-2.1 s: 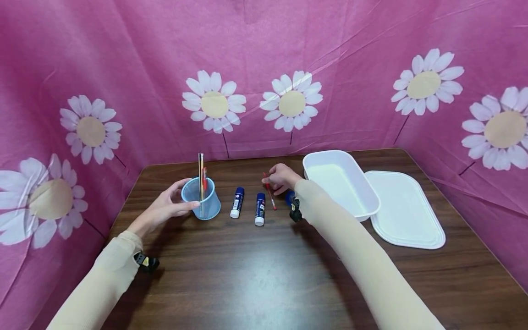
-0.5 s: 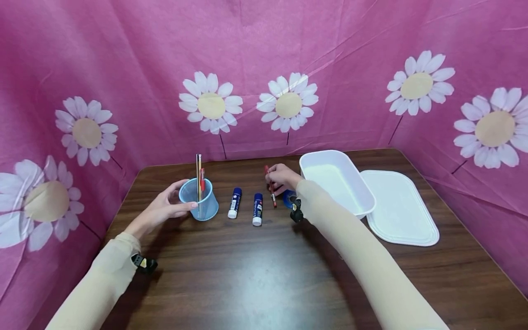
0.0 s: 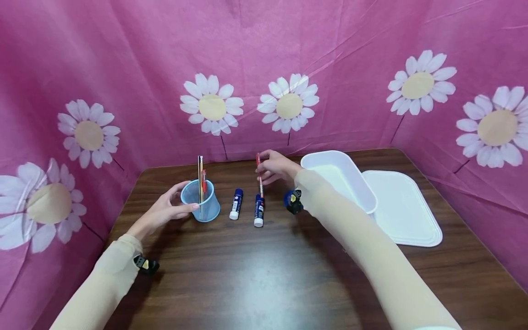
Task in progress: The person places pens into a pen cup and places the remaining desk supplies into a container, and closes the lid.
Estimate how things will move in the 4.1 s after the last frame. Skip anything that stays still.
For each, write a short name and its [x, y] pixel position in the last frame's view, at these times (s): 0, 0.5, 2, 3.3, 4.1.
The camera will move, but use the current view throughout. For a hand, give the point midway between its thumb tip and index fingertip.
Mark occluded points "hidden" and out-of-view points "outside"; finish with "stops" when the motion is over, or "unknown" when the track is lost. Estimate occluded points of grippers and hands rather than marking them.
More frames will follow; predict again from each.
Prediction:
red pen: [260, 175] [227, 173] [199, 161] [203, 180] [204, 185]
right hand: [261, 163] [231, 156] [208, 138] [207, 161] [209, 172]

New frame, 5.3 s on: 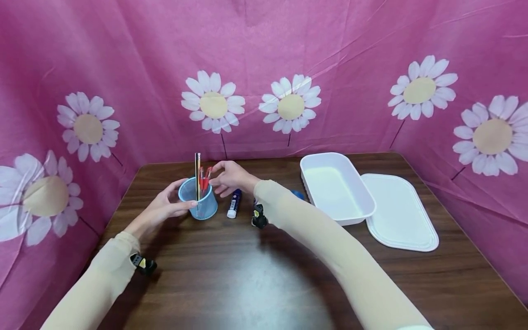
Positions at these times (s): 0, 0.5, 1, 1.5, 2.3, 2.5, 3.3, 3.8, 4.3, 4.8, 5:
blue and white glue stick: [234, 204] [234, 204] [234, 204] [234, 204] [244, 202] [245, 202] [248, 204] [253, 201] [271, 190] [273, 188] [280, 185]
left hand: [194, 192] [193, 176] [232, 191] [247, 200] [251, 198] [251, 199] [251, 206] [257, 201] [274, 190] [278, 187] [286, 184]
right hand: [213, 179] [221, 170] [291, 170] [363, 188] [375, 192] stops

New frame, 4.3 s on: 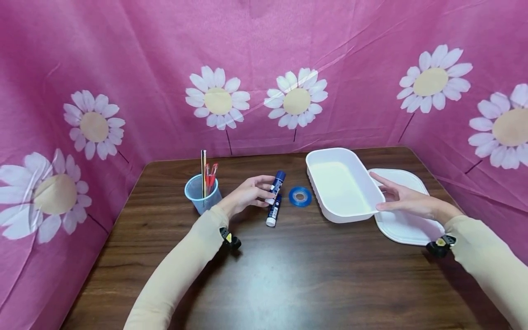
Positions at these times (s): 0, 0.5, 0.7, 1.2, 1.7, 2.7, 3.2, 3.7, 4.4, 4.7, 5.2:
blue and white glue stick: [276, 187] [279, 184] [286, 182] [311, 174] [333, 170] [347, 169] [345, 170] [343, 180] [351, 186] stops
left hand: [280, 187] [284, 184] [292, 180] [320, 173] [342, 166] [357, 167] [356, 168] [353, 179] [353, 182] [352, 182] [357, 178]

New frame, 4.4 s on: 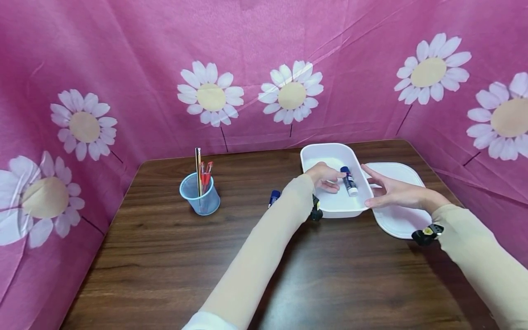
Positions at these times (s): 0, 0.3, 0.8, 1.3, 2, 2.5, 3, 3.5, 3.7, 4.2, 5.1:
blue and white glue stick: [273, 199] [273, 199] [273, 199] [273, 199] [273, 199] [273, 199] [273, 199] [262, 215] stops
left hand: [350, 177] [349, 177] [354, 174] [335, 166] [286, 174] [278, 189] [280, 193] [282, 200] stops

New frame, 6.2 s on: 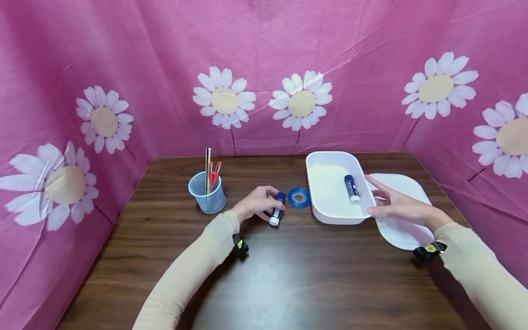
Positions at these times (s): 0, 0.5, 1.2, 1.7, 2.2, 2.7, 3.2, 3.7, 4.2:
blue and white glue stick: [277, 209] [289, 208] [300, 198] [311, 187] [317, 174] [321, 165] [337, 164] [342, 164] [348, 173]
left hand: [288, 203] [299, 201] [310, 190] [321, 177] [326, 165] [331, 151] [346, 149] [351, 149] [358, 163]

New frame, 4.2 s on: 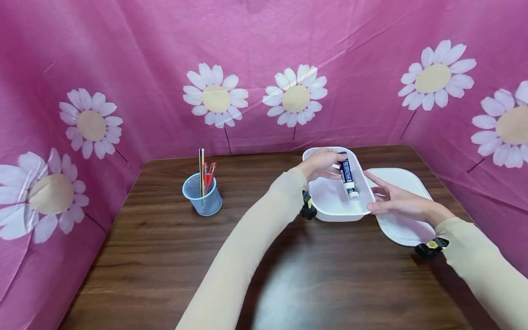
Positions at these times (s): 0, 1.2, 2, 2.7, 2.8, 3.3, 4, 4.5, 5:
blue and white glue stick: [346, 170] [340, 187] stops
left hand: [355, 159] [348, 175] [344, 177] [349, 178] [350, 177] [349, 167] [306, 172] [289, 184] [290, 189]

